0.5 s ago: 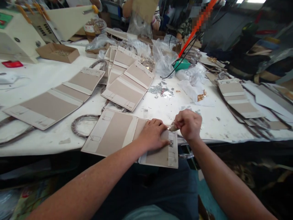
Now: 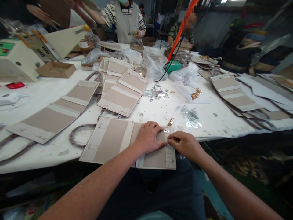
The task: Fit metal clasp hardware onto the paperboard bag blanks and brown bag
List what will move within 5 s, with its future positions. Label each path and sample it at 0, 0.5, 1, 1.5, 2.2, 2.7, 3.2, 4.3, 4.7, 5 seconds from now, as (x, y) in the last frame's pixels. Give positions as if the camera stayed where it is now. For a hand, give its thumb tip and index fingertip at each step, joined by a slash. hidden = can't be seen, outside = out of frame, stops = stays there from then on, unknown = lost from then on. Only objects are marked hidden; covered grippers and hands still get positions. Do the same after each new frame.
brown handbag blank with beige lining and handles: (130, 143) (131, 144) (134, 143) (134, 142) (134, 141) (132, 141) (132, 141) (134, 145) outside hidden
stubby hand pressing tool: hidden hidden hidden hidden (181, 137) (170, 137) (169, 138) (214, 161) hidden hidden
left hand: (166, 144)/(164, 130) (167, 144)/(166, 130) (162, 166)/(171, 148) (164, 166)/(172, 147) (164, 165)/(171, 148) (161, 167)/(170, 148) (161, 168)/(170, 148) (158, 164)/(170, 151) outside/(113, 170) unknown
right hand: (169, 140)/(167, 140) (170, 143)/(167, 143) (171, 142)/(170, 144) (173, 143)/(169, 143) (204, 121)/(199, 132) (165, 117)/(168, 132) (172, 117)/(174, 134) (226, 135)/(216, 151) outside/(197, 197) unknown

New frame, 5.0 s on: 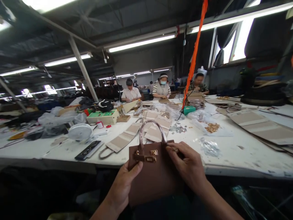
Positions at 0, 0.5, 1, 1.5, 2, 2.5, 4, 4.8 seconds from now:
brown handbag blank with beige lining and handles: (153, 173) (162, 176) (172, 190) (164, 172) (175, 150) (197, 166) (194, 162) (190, 162)
stubby hand pressing tool: hidden hidden hidden (200, 176) hidden hidden (172, 152) (166, 149)
left hand: (143, 163)/(145, 154) (137, 153)/(144, 150) (143, 163)/(155, 159) (143, 148)/(146, 143) (171, 155)/(159, 129) (167, 162)/(173, 159) (172, 161)/(172, 165) (171, 162)/(172, 165)
right hand: (169, 150)/(167, 147) (187, 141)/(184, 149) (202, 145)/(196, 151) (187, 147)/(189, 158) (178, 141)/(177, 134) (179, 148)/(179, 152) (178, 140)/(180, 149) (164, 142)/(169, 152)

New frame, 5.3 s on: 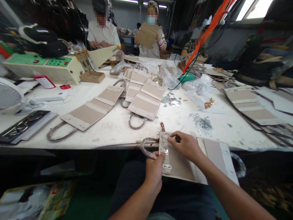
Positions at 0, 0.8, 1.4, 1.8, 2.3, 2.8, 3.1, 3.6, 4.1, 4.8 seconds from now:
brown handbag blank with beige lining and handles: (199, 160) (190, 155) (186, 155) (186, 157) (187, 157) (189, 157) (188, 160) (189, 160) (189, 159) (191, 161)
stubby hand pressing tool: (178, 139) (171, 136) (183, 133) (190, 131) (198, 128) (196, 131) (185, 150) (186, 150) (186, 150) (184, 128)
small silver backing plate: hidden hidden hidden hidden hidden (178, 119) (163, 133) stops
left hand: (166, 152)/(164, 154) (164, 142)/(164, 133) (162, 141)/(164, 132) (160, 142)/(162, 132) (162, 144)/(162, 132) (163, 145)/(162, 133) (164, 145)/(162, 133) (163, 145)/(162, 133) (162, 136)/(160, 130) (163, 134)/(159, 132)
right hand: (170, 138)/(172, 140) (169, 135)/(168, 137) (167, 138)/(166, 138) (187, 116)/(188, 118) (188, 119)/(190, 119) (181, 122)/(179, 121) (167, 136)/(164, 136) (167, 135)/(164, 136) (168, 135)/(166, 136) (187, 111)/(186, 121)

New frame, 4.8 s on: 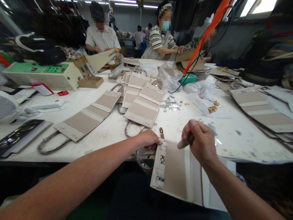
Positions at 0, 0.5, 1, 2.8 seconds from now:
brown handbag blank with beige lining and handles: (195, 175) (198, 176) (201, 174) (275, 105)
stubby hand pressing tool: (184, 144) (165, 137) (160, 141) hidden
left hand: (162, 144)/(157, 143) (162, 144)/(157, 144) (161, 145)/(155, 145) (128, 109)/(124, 106)
right hand: (187, 123)/(186, 135) (171, 120)/(172, 136) (158, 122)/(162, 138) (233, 99)/(232, 102)

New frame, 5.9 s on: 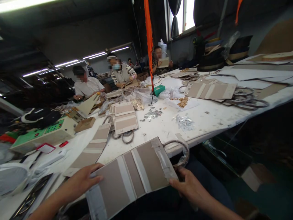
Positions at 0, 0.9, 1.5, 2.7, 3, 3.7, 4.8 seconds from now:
beige-lined bag blank with handles: (130, 177) (136, 168) (134, 173) (133, 172) (133, 168) (134, 168) (133, 173)
stubby hand pressing tool: hidden hidden (182, 203) (184, 152) hidden hidden hidden
left hand: (104, 176)/(103, 167) (157, 143)/(161, 138) (154, 154)/(156, 149) (157, 155)/(157, 145) (156, 155)/(156, 145) (156, 155)/(155, 145) (157, 158)/(155, 148)
right hand: (168, 179)/(167, 175) (166, 180)/(162, 176) (166, 174)/(168, 178) (161, 149)/(159, 146) (163, 143)/(162, 143) (188, 121)/(188, 122) (157, 146)/(157, 148)

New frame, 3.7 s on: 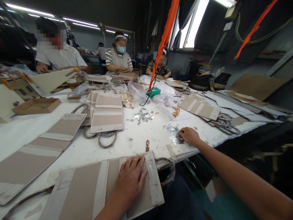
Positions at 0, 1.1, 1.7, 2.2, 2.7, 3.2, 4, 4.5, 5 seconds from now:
beige-lined bag blank with handles: (110, 189) (106, 197) (106, 198) (107, 198) (108, 193) (106, 194) (110, 195) (108, 191) (109, 190)
stubby hand pressing tool: hidden hidden hidden hidden (147, 155) (144, 158) (134, 162) (143, 152) hidden
left hand: (143, 171)/(145, 157) (145, 177)/(145, 161) (145, 172)/(146, 160) (146, 162)/(147, 161) (146, 161)/(147, 159) (144, 159)/(142, 155) (140, 156)/(138, 156) (141, 156)/(138, 156) (140, 153)/(138, 153)
right hand: (181, 134)/(180, 134) (148, 160)/(147, 161) (148, 159)/(149, 159) (149, 152)/(149, 153) (152, 135)/(154, 145) (141, 139)/(145, 151) (126, 145)/(136, 158) (141, 136)/(145, 149) (151, 165)/(149, 164)

